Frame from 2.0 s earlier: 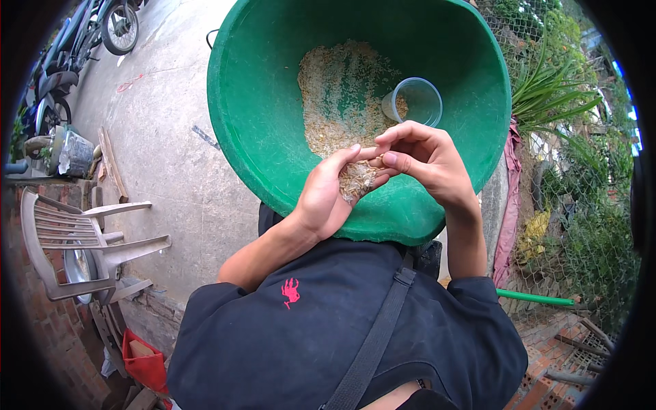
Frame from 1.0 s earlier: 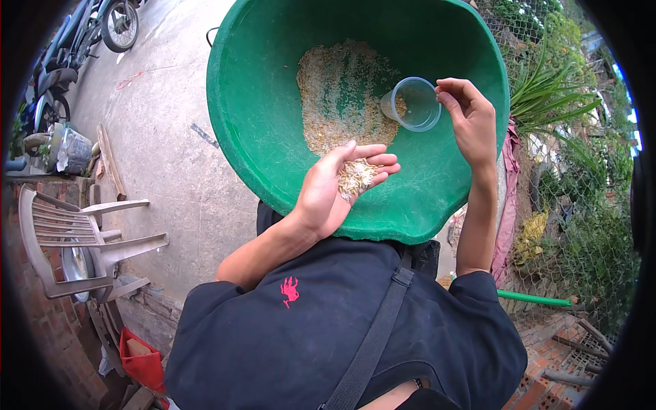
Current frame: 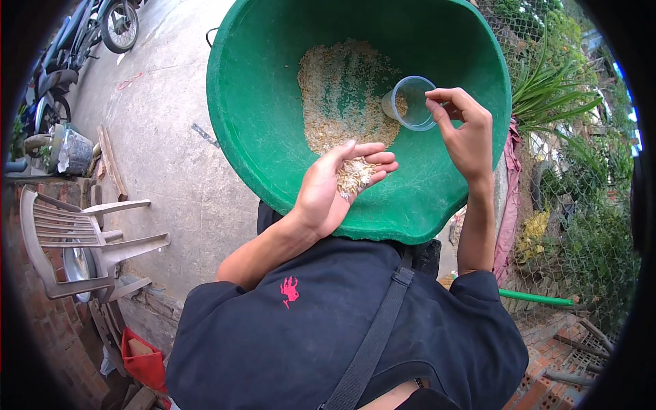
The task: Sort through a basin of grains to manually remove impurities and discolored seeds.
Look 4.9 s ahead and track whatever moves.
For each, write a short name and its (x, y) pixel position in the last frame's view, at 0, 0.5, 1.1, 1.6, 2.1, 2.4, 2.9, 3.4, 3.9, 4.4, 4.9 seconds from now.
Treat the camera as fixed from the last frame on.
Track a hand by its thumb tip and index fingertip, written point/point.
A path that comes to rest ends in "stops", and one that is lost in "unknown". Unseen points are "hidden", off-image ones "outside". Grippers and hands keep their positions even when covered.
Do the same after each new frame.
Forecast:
right hand: (433, 103)/(431, 94) (377, 171)/(369, 154) (379, 168)/(379, 163) (390, 159)/(382, 153) (387, 159)/(383, 151) (387, 159)/(383, 149) (430, 108)/(429, 96) (425, 116)/(426, 100) (428, 110)/(432, 102) (401, 137)/(401, 123) (372, 177)/(377, 170)

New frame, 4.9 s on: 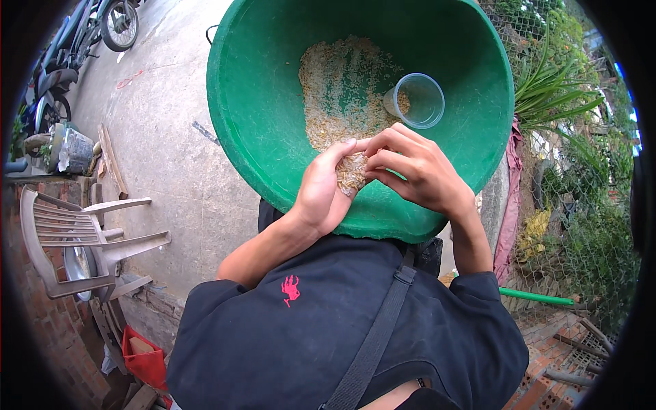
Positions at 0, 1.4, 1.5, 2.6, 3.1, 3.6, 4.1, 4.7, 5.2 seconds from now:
left hand: (346, 140)/(374, 139) (334, 130)/(372, 137) (333, 130)/(372, 138) (345, 136)/(373, 145) (344, 137)/(373, 144) (345, 134)/(384, 142) (347, 135)/(382, 142) (340, 136)/(368, 133) (341, 139)/(367, 134)
right hand: (374, 175)/(379, 168) (357, 194)/(348, 169) (356, 194)/(347, 170) (380, 157)/(365, 155) (372, 156)/(361, 148) (417, 106)/(412, 100) (435, 100)/(430, 88) (363, 197)/(356, 175) (363, 188)/(365, 173)

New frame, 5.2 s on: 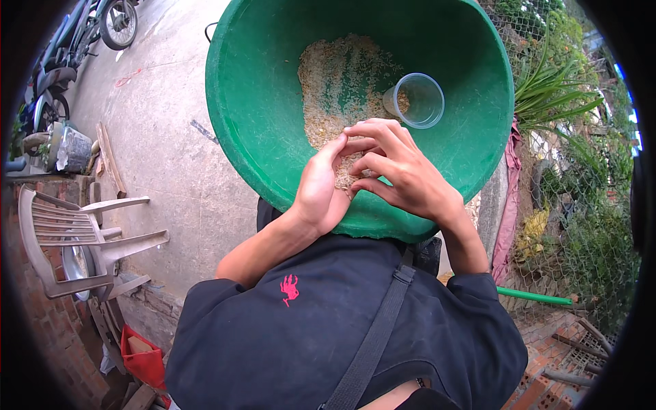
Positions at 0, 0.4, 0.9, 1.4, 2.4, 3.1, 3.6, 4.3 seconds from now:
left hand: (340, 137)/(366, 132) (340, 138)/(368, 134) (337, 139)/(360, 135) (345, 136)/(370, 139) (349, 135)/(384, 143) (348, 135)/(384, 141) (338, 133)/(374, 135) (342, 135)/(374, 138)
right hand: (362, 187)/(364, 171) (361, 181)/(365, 172) (360, 179)/(364, 167) (372, 160)/(369, 156) (437, 99)/(434, 95) (400, 132)/(402, 121) (366, 182)/(356, 163) (372, 173)/(364, 164)

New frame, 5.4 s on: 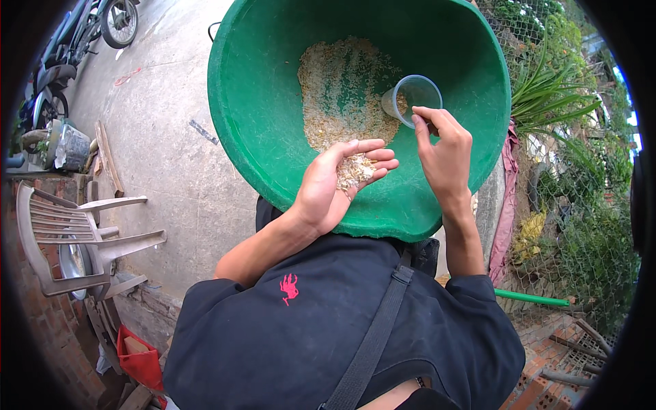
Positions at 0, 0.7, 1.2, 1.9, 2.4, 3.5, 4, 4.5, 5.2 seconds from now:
left hand: (351, 141)/(382, 144) (343, 138)/(366, 141) (347, 141)/(369, 145) (352, 142)/(376, 144) (350, 141)/(381, 143) (339, 135)/(373, 141) (343, 136)/(378, 145) (347, 138)/(383, 145) (349, 139)/(382, 146)
right hand: (417, 120)/(415, 110) (370, 171)/(368, 159) (360, 180)/(360, 170) (378, 163)/(372, 156) (414, 116)/(414, 110) (373, 172)/(369, 159) (380, 158)/(381, 152) (381, 163)/(380, 154) (380, 165)/(378, 157)

